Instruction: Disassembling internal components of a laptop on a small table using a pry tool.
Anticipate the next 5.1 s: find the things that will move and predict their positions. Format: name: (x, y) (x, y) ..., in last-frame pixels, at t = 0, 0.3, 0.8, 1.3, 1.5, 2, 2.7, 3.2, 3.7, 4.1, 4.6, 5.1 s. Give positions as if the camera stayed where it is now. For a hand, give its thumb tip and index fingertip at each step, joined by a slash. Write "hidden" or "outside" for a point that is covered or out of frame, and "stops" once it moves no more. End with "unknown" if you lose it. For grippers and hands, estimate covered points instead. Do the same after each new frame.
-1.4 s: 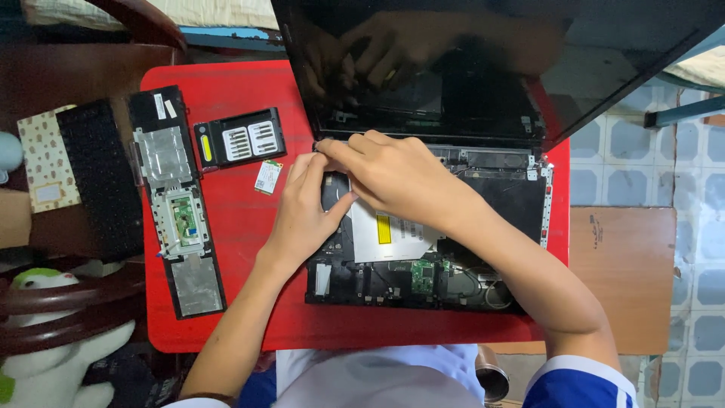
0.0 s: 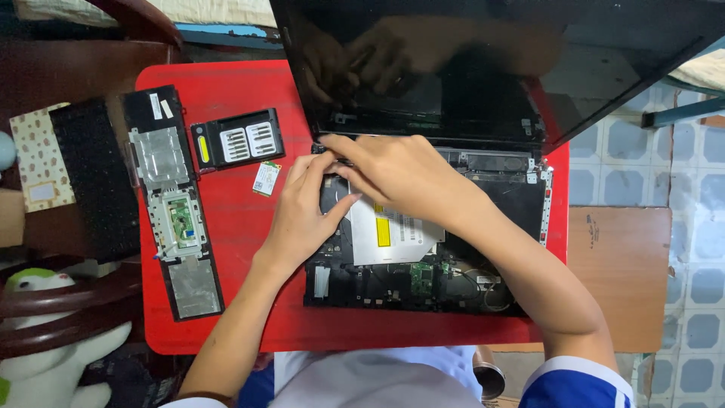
slim silver-white screwdriver-like pry tool: hidden hidden hidden hidden hidden hidden hidden (356, 137) (386, 143) stops
left hand: (350, 196)/(340, 159) (350, 197)/(340, 155) (349, 199)/(340, 161) (347, 196)/(336, 154) (349, 194)/(338, 151) (349, 194)/(338, 154) (350, 196)/(341, 163) (350, 196)/(342, 170) (353, 187)/(350, 156) (351, 183)/(357, 168) (362, 192)/(366, 175) (365, 192)/(362, 174)
right hand: (347, 169)/(327, 143) (346, 166)/(326, 139) (349, 175)/(323, 149) (353, 181)/(308, 135) (335, 182)/(301, 141) (348, 187)/(317, 149) (342, 178)/(323, 152) (353, 180)/(328, 157) (449, 150)/(446, 136) (418, 149)/(414, 140) (415, 145)/(405, 153) (416, 143)/(409, 151)

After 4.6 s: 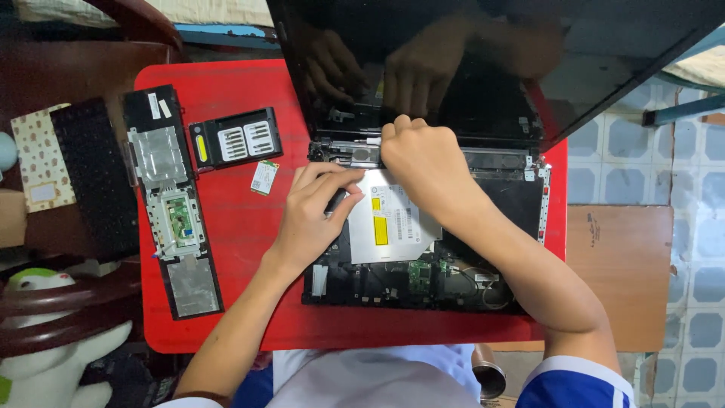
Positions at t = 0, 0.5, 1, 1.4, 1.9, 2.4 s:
left hand: (359, 191)/(362, 174) (362, 191)/(359, 172) (369, 198)/(369, 179) (372, 203)/(375, 185) (374, 205)/(372, 199) (373, 204)/(372, 199)
right hand: (412, 144)/(402, 151) (414, 141)/(406, 150) (411, 165)/(407, 144) (409, 152)/(406, 141) (395, 157)/(409, 143) (384, 155)/(397, 147)

